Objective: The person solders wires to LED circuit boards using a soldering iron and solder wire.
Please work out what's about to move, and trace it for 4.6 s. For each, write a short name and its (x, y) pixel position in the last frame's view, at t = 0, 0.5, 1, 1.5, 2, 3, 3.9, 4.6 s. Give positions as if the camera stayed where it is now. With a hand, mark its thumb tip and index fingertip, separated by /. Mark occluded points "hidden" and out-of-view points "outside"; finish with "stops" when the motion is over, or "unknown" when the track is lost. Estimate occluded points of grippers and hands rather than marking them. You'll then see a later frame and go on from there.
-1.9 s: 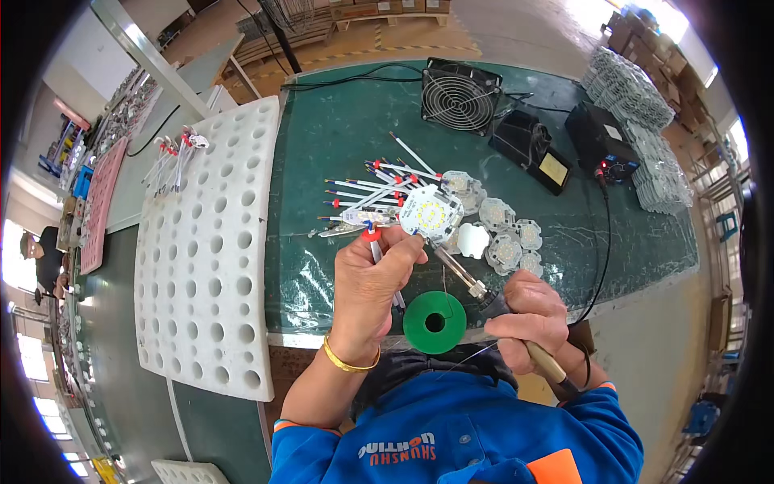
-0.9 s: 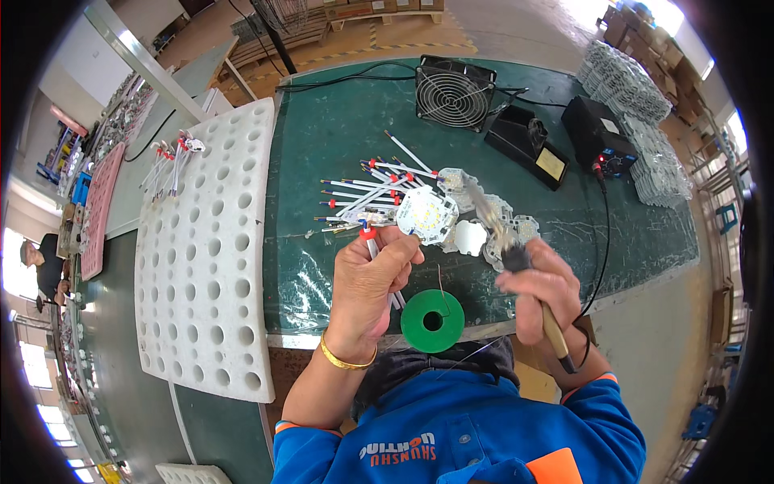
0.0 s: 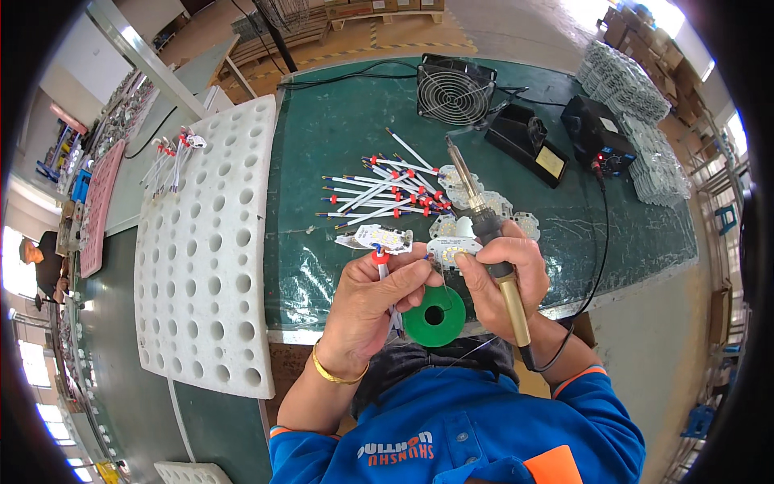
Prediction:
soldering iron: (490, 232) (493, 247) (535, 311) (516, 318) (506, 316) (487, 252) (484, 225) (528, 203)
bunch of wired LED boards: (379, 247) (380, 246) (388, 249) (384, 247) (386, 243) (412, 257) (380, 197) (398, 181)
white LED board: (453, 250) (455, 256) (464, 266) (463, 262) (463, 256) (464, 293) hidden hidden
left hand: (417, 265)/(427, 251) (424, 262)/(429, 249) (438, 269)/(438, 263) (431, 268)/(433, 263) (432, 261)/(436, 258) (444, 277)/(449, 275) (406, 210)/(405, 203) (411, 196)/(401, 191)
right hand: (456, 255)/(482, 252) (451, 267)/(483, 264) (532, 343)/(534, 332) (520, 333)/(513, 338) (508, 328)/(499, 332) (476, 279)/(491, 265) (470, 258)/(476, 231) (496, 227)/(518, 209)

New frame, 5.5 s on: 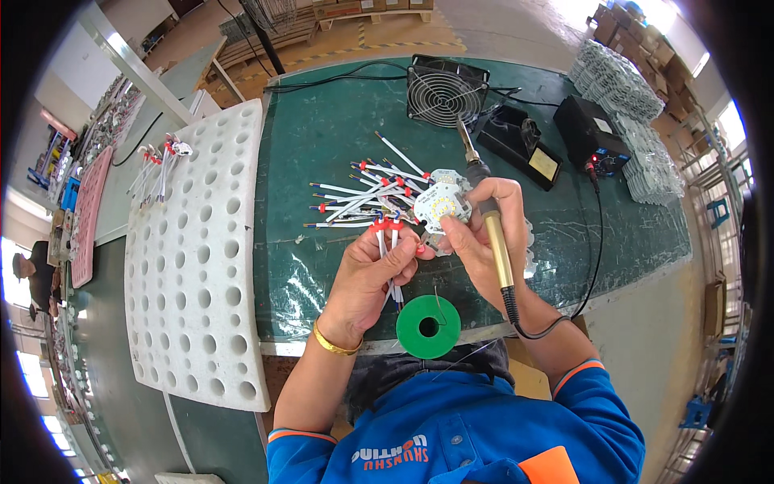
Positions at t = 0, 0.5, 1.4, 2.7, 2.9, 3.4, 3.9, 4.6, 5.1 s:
soldering iron: (485, 196) (476, 210) (471, 210) (512, 353) (506, 350) (505, 347) (514, 344) (480, 230) (481, 258)
bunch of wired LED boards: (385, 225) (389, 225) (372, 236) (360, 270) (360, 271) (359, 267) (362, 260) (369, 246) (365, 254)
white LED board: (440, 207) (438, 226) (439, 228) (446, 257) (445, 258) (447, 257) (443, 250) (452, 259) (446, 268)
left hand: (409, 239)/(412, 238) (416, 241)/(419, 242) (417, 250)/(414, 243) (420, 288)/(414, 280) (421, 291)/(415, 282) (420, 288)/(420, 285) (418, 279)/(418, 269) (414, 268)/(420, 254) (413, 270)/(419, 256)
right hand: (446, 219)/(473, 196) (453, 232)/(470, 219) (446, 243)/(463, 224) (511, 369)/(510, 372) (508, 367)/(504, 370) (505, 364)/(500, 368) (515, 361)/(510, 361) (462, 255)/(477, 238) (448, 278)/(473, 274)

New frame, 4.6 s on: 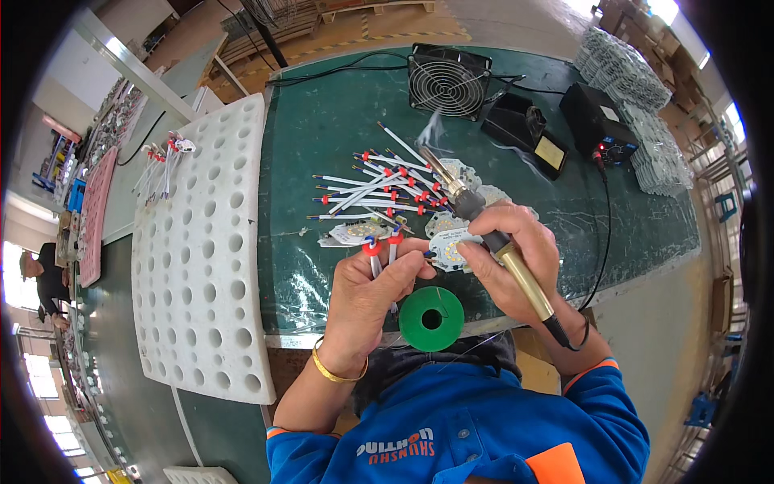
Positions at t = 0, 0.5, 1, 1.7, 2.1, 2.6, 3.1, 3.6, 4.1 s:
soldering iron: (481, 220) (482, 249) (528, 294) (514, 343) (502, 335) (490, 260) (482, 257) (467, 249) (496, 220)
bunch of wired LED boards: (369, 237) (365, 246) (364, 261) (369, 280) (367, 268) (373, 252) (378, 242) (396, 243) (346, 221)
white LED board: (453, 249) (448, 259) (444, 272) (456, 295) (450, 283) (449, 276) (454, 284) (439, 283) hidden
left hand: (415, 259)/(422, 245) (414, 262)/(420, 247) (415, 275)/(421, 260) (422, 295)/(427, 278) (413, 285)/(421, 271) (419, 274)/(424, 263) (420, 267)/(426, 263) (418, 261)/(429, 270) (370, 232)/(375, 224)
right hand: (464, 246)/(477, 228) (449, 269)/(474, 266) (508, 344)/(521, 315) (516, 358)/(508, 366) (504, 346)/(494, 352) (474, 298)/(481, 281) (471, 279)/(483, 264) (451, 273)/(466, 256) (481, 248)/(485, 232)

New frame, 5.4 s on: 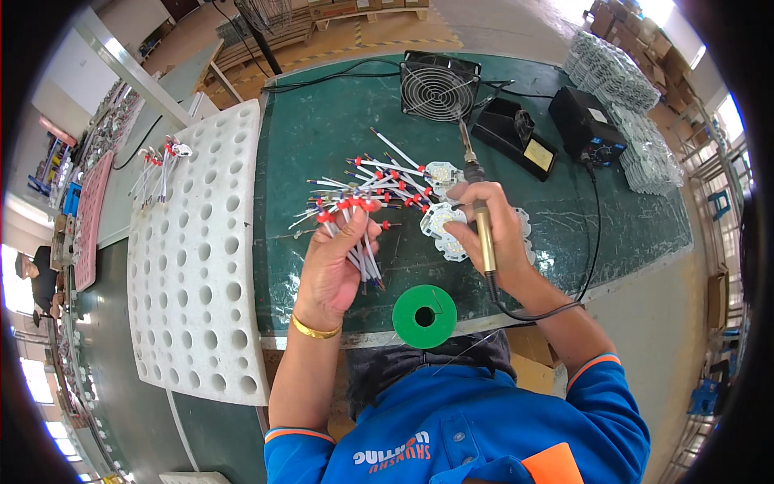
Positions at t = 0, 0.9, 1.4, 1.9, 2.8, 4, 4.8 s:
soldering iron: (478, 194) (476, 192) (497, 189) (491, 191) (487, 207) (464, 212) (511, 212)
bunch of wired LED boards: (341, 215) (387, 208) (391, 209) (396, 210) (398, 212) (366, 236) (360, 259)
white LED board: (443, 221) (442, 218) (467, 209) (464, 208) (460, 221) (436, 231) (433, 251)
white LED board: (453, 247) (455, 275) stops
left hand: (358, 208)/(370, 202) (420, 218)/(416, 210) (411, 214)/(422, 212) (423, 226)/(427, 217) (429, 231)/(428, 221) (417, 251)/(407, 234) (414, 274)/(404, 259)
right hand: (450, 225)/(463, 203) (446, 223)/(466, 198) (472, 213)/(490, 191) (468, 214)/(489, 195) (470, 226)/(484, 210) (452, 237)/(459, 215) (478, 261)/(497, 234)

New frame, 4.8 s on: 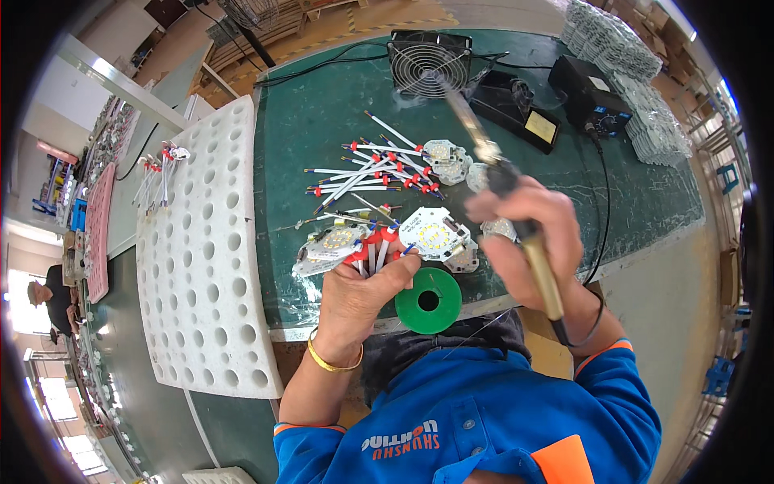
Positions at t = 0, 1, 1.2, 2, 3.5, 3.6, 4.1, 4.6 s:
soldering iron: (508, 188) (510, 333) (511, 332) (505, 332) (475, 226) (480, 233) (528, 289) (521, 336)
bunch of wired LED boards: (357, 247) (353, 277) (354, 276) (353, 277) (357, 244) (359, 249) (363, 270) (365, 285)
white LED board: (432, 234) (439, 251) (439, 251) (438, 250) (441, 242) (445, 249) (449, 270) (454, 282)
left hand: (413, 259)/(402, 244) (419, 282)/(405, 270) (421, 282)/(408, 268) (421, 282)/(406, 270) (414, 255)/(415, 235) (416, 259)/(416, 238) (422, 280)/(422, 261) (423, 303)/(425, 280)
right hand: (477, 241)/(494, 212) (515, 359)/(511, 352) (516, 358)/(512, 351) (508, 346)/(503, 350) (443, 251)/(463, 248) (445, 258)/(466, 256) (541, 322)/(535, 298) (524, 346)/(518, 358)

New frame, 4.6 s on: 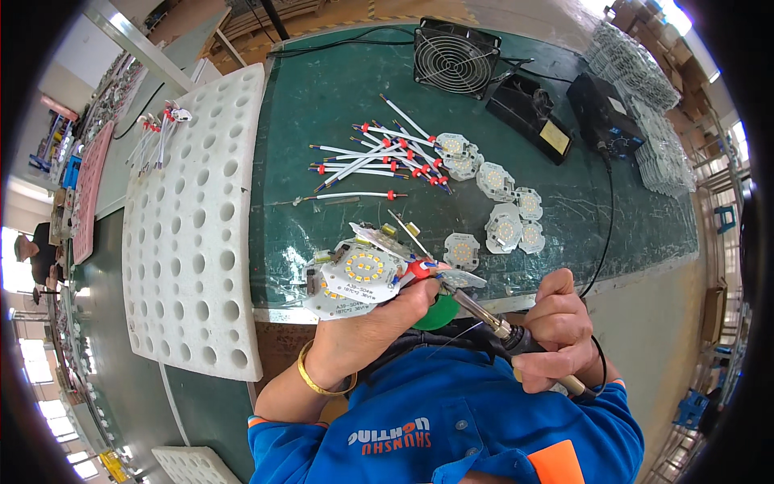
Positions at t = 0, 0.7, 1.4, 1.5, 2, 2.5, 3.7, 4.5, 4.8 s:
soldering iron: (520, 341) (509, 327) (490, 240) (492, 240) (486, 207) (486, 243) (489, 236) (517, 205) (485, 176)
bunch of wired LED boards: (368, 270) (368, 254) (368, 225) (369, 230) (380, 213) (198, 226) (176, 110) stops
white LED board: (460, 278) (459, 271) (459, 268) (460, 271) (443, 247) hidden hidden hidden hidden
white LED board: (461, 250) (461, 250) (461, 250) (461, 250) (461, 250) (461, 250) (466, 251) (492, 228) (463, 199)
white wire with red grommet: (353, 195) (353, 195) (353, 195) (353, 195) (353, 195) (353, 195) (353, 195) (410, 196) (435, 198)
left hand: (424, 296)/(430, 272) (426, 280)/(423, 252) (427, 250)/(430, 245) (428, 255)/(429, 251) (405, 218)/(418, 236) (252, 239)/(253, 216) (186, 152)/(159, 131) (423, 195)/(419, 186) (443, 204)/(442, 192)
right hand: (521, 351)/(517, 363) (514, 339)/(506, 350) (472, 270)/(494, 255) (475, 270)/(498, 253) (466, 234)/(484, 218) (476, 262)/(476, 239) (468, 261)/(475, 248) (486, 223)/(509, 212) (457, 198)/(475, 183)

